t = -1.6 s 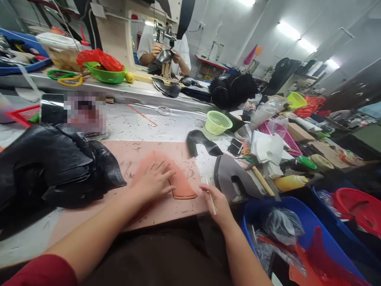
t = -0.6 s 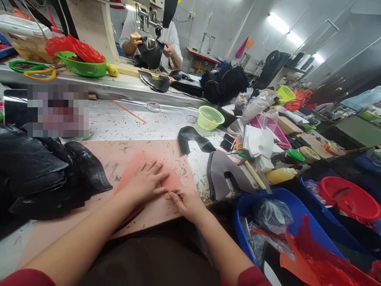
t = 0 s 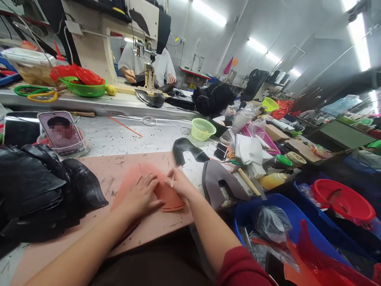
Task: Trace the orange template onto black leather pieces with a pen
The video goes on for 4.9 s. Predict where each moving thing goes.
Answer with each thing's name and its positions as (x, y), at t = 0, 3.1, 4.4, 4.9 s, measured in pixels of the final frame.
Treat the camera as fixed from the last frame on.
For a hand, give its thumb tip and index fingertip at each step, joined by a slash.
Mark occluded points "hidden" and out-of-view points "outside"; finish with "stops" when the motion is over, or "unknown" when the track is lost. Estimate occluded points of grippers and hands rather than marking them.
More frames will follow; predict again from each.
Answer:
orange U-shaped template: (149, 176) (222, 147) (143, 183) (143, 184)
white marking pen: (169, 179) (238, 193) (160, 211) (188, 203)
black leather piece: (30, 175) (140, 185) hidden hidden
left hand: (162, 200)/(158, 184) (124, 185)/(125, 171) (127, 221)/(132, 203) (125, 223)/(132, 204)
right hand: (165, 183)/(167, 179) (224, 179)/(227, 171) (154, 211)/(148, 214) (132, 225)/(131, 232)

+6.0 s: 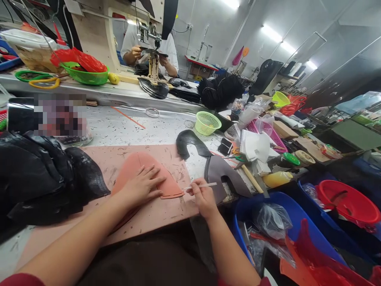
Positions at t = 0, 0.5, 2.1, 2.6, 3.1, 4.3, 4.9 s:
orange U-shaped template: (146, 167) (145, 167) (216, 146) (181, 155) (139, 165) (139, 174) (140, 171)
white marking pen: (202, 186) (197, 186) (241, 161) (207, 164) (173, 166) hidden (192, 199)
black leather piece: (27, 159) (27, 159) outside outside (149, 188) hidden hidden
left hand: (161, 192)/(164, 179) (161, 192)/(164, 179) outside outside (105, 174)/(110, 162) (120, 215)/(126, 196) (140, 194)/(142, 184)
right hand: (192, 184)/(189, 188) (186, 183)/(186, 188) (231, 157)/(231, 156) unknown

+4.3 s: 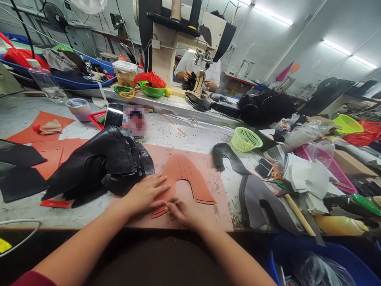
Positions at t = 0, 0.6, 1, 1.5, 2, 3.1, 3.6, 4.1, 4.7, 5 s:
orange U-shaped template: (182, 171) (183, 168) (183, 164) (182, 164) (182, 164) (236, 147) (222, 150) (200, 154) (184, 169) (184, 169)
white marking pen: hidden (232, 207) (244, 196) (211, 195) (220, 184) (249, 156) (243, 162) (232, 172) (214, 189) (222, 202)
black leather piece: (98, 149) (98, 149) (98, 149) (98, 149) (98, 149) hidden (90, 160) (197, 184) (170, 210) (170, 210)
left hand: (164, 201)/(169, 186) (182, 188)/(183, 180) (194, 190)/(196, 178) stops
right hand: (167, 205)/(164, 210) (228, 186)/(222, 192) (238, 190)/(230, 194) (213, 191)/(210, 196) (219, 178)/(215, 180) (244, 155)/(245, 155) unknown

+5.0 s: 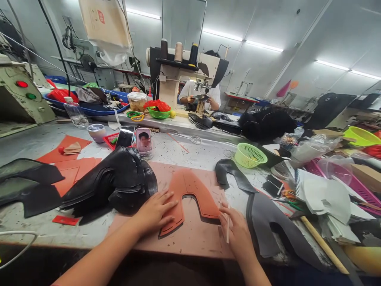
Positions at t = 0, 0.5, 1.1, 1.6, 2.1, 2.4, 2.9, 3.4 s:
white marking pen: (228, 224) (230, 226) (228, 227) (242, 220) (254, 213) (261, 219) (220, 215) (235, 206)
left hand: (171, 217)/(177, 202) (173, 216)/(178, 203) (173, 217)/(178, 204) (173, 218)/(177, 205) (192, 206)/(193, 198) (204, 209)/(207, 200) stops
right hand: (221, 215)/(218, 211) (223, 217)/(220, 212) (216, 216)/(210, 210) (168, 228)/(164, 232) (240, 208)/(238, 214) (246, 211)/(242, 217) (223, 209)/(219, 215) (230, 199)/(226, 202)

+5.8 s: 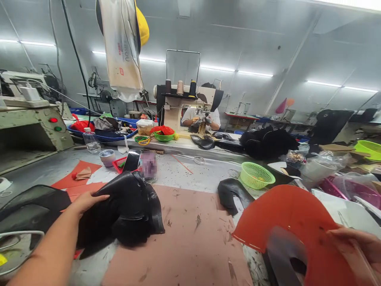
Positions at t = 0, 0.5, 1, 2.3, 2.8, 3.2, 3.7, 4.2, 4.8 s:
orange U-shaped template: hidden hidden (285, 197) (196, 217) (197, 217) (196, 216) (198, 216) (199, 210) (196, 208)
white marking pen: hidden hidden (336, 249) (239, 257) (248, 248) (254, 241) (254, 250) (255, 258) (251, 266)
black leather piece: hidden (115, 191) (194, 218) hidden hidden hidden hidden hidden hidden

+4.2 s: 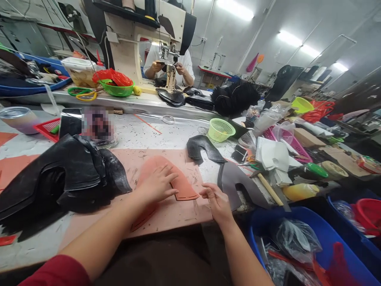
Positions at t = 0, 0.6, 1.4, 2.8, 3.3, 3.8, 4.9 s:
orange U-shaped template: (164, 170) (161, 169) (161, 168) (189, 135) (208, 138) (245, 153) (158, 172)
white marking pen: (208, 195) (206, 200) (221, 180) (214, 141) (219, 141) (272, 178) (182, 175)
black leather piece: (60, 159) (60, 159) (60, 159) (60, 159) hidden hidden (150, 213)
left hand: (174, 191)/(175, 177) (176, 193)/(178, 179) (175, 192)/(178, 178) (128, 184)/(129, 173) unknown
right hand: (207, 189)/(200, 187) (200, 192)/(193, 189) (211, 177)/(205, 183) (200, 141)/(202, 139) (215, 142)/(215, 142) (258, 169)/(262, 169) (179, 175)/(176, 173)

